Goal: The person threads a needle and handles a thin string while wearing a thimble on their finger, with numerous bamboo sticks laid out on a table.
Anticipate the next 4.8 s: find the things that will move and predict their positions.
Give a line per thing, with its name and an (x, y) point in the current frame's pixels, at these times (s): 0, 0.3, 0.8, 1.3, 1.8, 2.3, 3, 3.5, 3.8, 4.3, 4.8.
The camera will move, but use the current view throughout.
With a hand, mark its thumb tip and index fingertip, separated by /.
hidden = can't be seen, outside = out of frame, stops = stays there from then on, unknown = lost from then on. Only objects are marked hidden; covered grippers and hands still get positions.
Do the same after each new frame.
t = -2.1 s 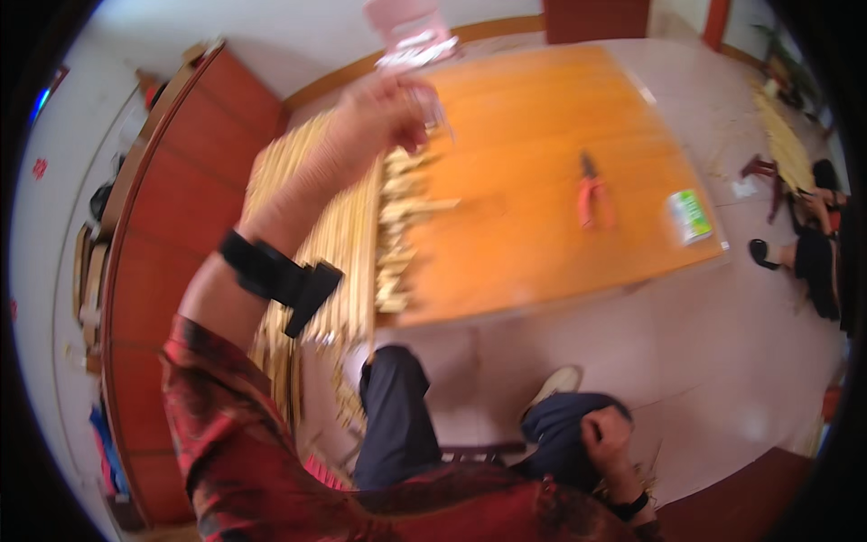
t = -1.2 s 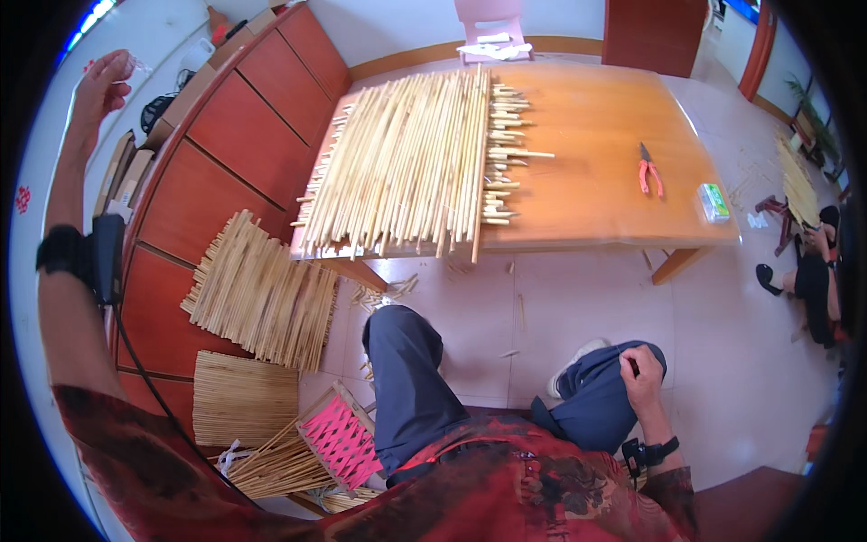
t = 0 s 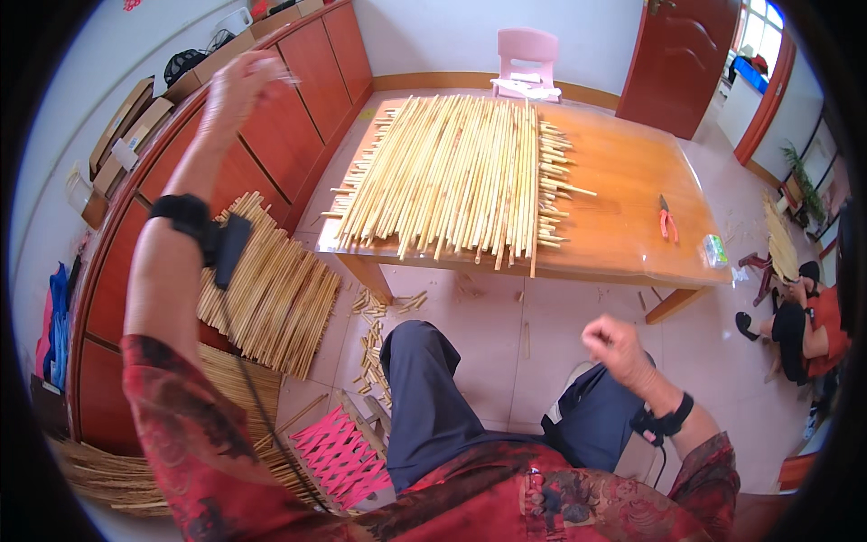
small ball of white string: (276, 72) (301, 80) (472, 292) (477, 354) (482, 365) (491, 370) (525, 369) (527, 381) (525, 375) (524, 372) (516, 352)
left hand: (255, 66)/(257, 65) (317, 81)/(324, 79) (458, 301)/(471, 286) (474, 359)/(483, 341) (463, 357)/(475, 341) (478, 373)/(495, 352) (510, 372)/(531, 349) (527, 398)/(538, 361) (527, 390)/(535, 358) (529, 392)/(533, 358) (506, 359)/(520, 338)
right hand: (584, 353)/(585, 353) (576, 372)/(578, 372) (546, 282)/(543, 281) (520, 345)/(521, 343) (499, 346)/(501, 342) (530, 362)/(530, 357) (550, 383)/(554, 375) (552, 379)/(555, 374) (568, 373)/(572, 365) (542, 378)/(546, 374) (574, 365)/(577, 360)

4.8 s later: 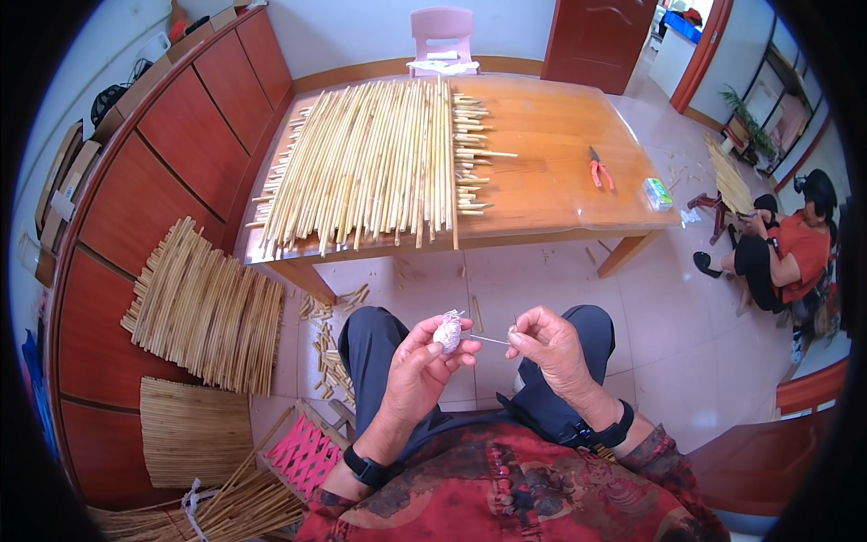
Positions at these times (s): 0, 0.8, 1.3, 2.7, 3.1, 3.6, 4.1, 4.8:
small ball of white string: (448, 332) (427, 347) (422, 350) (335, 335) (391, 281) (535, 212) (594, 181) (582, 174)
left hand: (438, 341)/(451, 316) (414, 332)/(429, 329) (414, 337)/(425, 334) (319, 328)/(325, 320) (396, 283)/(398, 267) (533, 219)/(527, 211) (580, 197)/(582, 181) (570, 186)/(570, 172)
right hand: (515, 335)/(519, 330) (625, 271)/(627, 266) (678, 248)/(678, 244) (754, 287)/(751, 285) (711, 272)/(711, 270) (617, 328)/(620, 327) (589, 335)/(594, 330) (592, 334)/(600, 329)

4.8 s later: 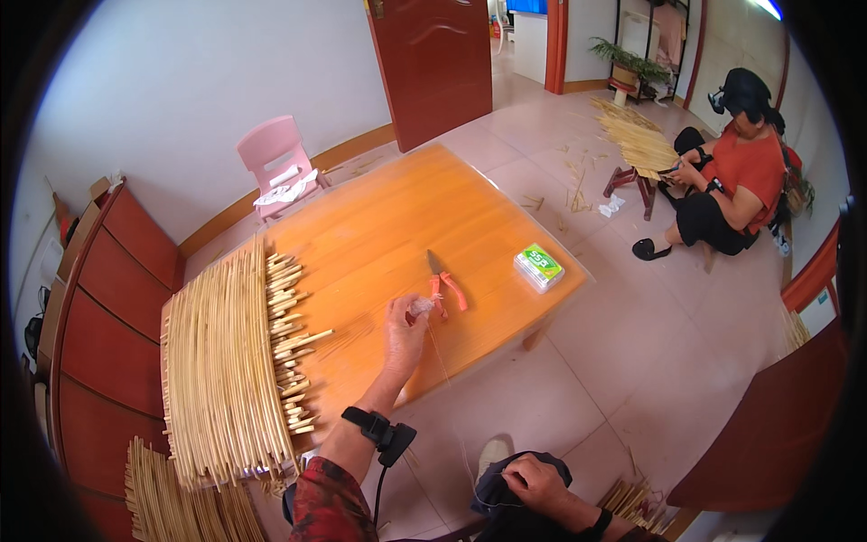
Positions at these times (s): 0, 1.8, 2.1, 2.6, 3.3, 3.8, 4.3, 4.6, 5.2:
small ball of white string: (420, 308) (442, 301) stops
left hand: (423, 313)/(415, 297) (431, 503)/(438, 480) (420, 528)/(425, 505) outside outside outside unknown
right hand: (503, 477)/(509, 472) (448, 492)/(452, 485) (413, 518)/(418, 512) outside outside outside unknown

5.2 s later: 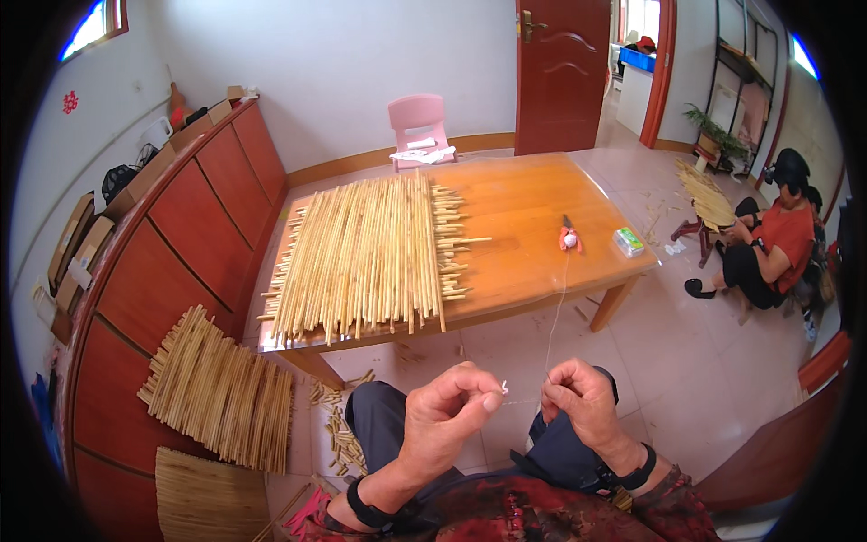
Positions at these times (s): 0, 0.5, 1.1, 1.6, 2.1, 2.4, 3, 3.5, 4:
thin metal sewing needle: hidden hidden (637, 423) (648, 420) (661, 415) (670, 411) (672, 428) hidden hidden
left hand: (495, 399)/(500, 394) outside outside outside outside outside (592, 537)/outside (523, 426)/(530, 429) (495, 375)/(499, 372)
right hand: (549, 389)/(551, 386) (573, 488)/(572, 483) (613, 437)/(613, 428) (661, 452)/(655, 443) (681, 411)/(674, 409) (654, 440)/(651, 429) (657, 446)/(645, 441) (556, 382)/(558, 388) (528, 364)/(528, 360)

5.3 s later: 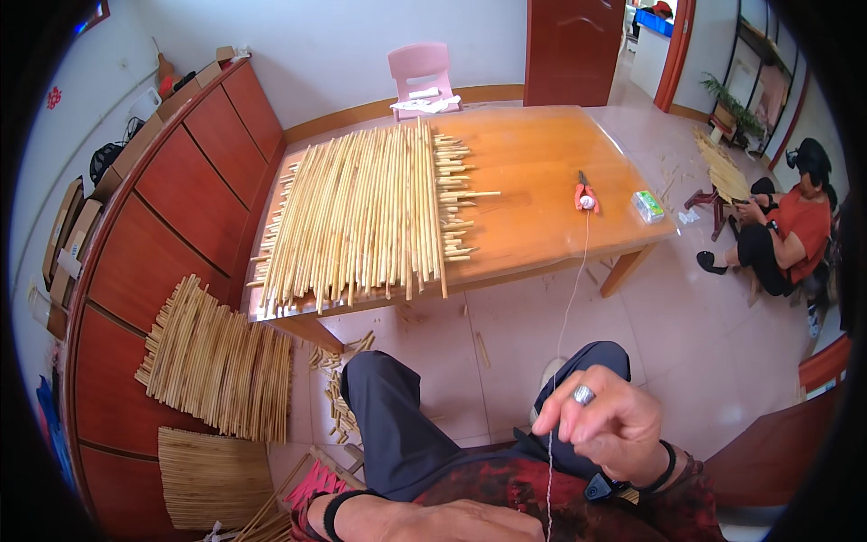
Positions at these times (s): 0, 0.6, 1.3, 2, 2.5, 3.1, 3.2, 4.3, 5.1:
thin metal sewing needle: hidden hidden (528, 389) (528, 388) (527, 388) (527, 359) (525, 358) hidden hidden
left hand: outside (506, 366)/(512, 360) (518, 367)/(526, 362) (524, 371)/(531, 363) (511, 362)/(520, 359) (519, 369)/(525, 368) (518, 371)/(524, 368) (491, 363)/(497, 363) (495, 377)/(505, 369)
right hand: (567, 434)/(570, 423) (518, 370)/(515, 336) (526, 361)/(528, 356) (533, 372)/(518, 350) (517, 356)/(527, 352) (565, 359)/(544, 332) (552, 372)/(534, 336) (523, 364)/(530, 357) (506, 384)/(494, 364)

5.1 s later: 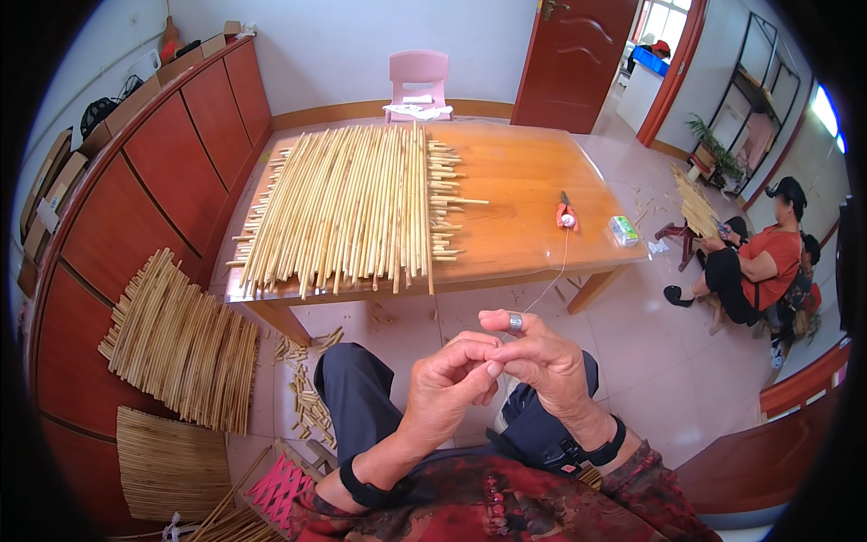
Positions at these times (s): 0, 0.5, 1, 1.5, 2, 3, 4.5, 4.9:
thin metal sewing needle: hidden hidden hidden hidden hidden (498, 373) (467, 353) (467, 349)
left hand: (494, 364)/(505, 356) (505, 358)/(514, 352) (504, 355)/(513, 348) (505, 354)/(513, 346) (506, 347)/(510, 342) (490, 352)/(497, 348) (451, 353)/(452, 352) (458, 352)/(455, 347)
right hand: (508, 369)/(496, 350) (520, 346)/(524, 342) (518, 354)/(509, 341) (516, 349)/(521, 343) (535, 343)/(538, 333) (512, 366)/(510, 364) (472, 372)/(466, 363) (471, 372)/(466, 362)

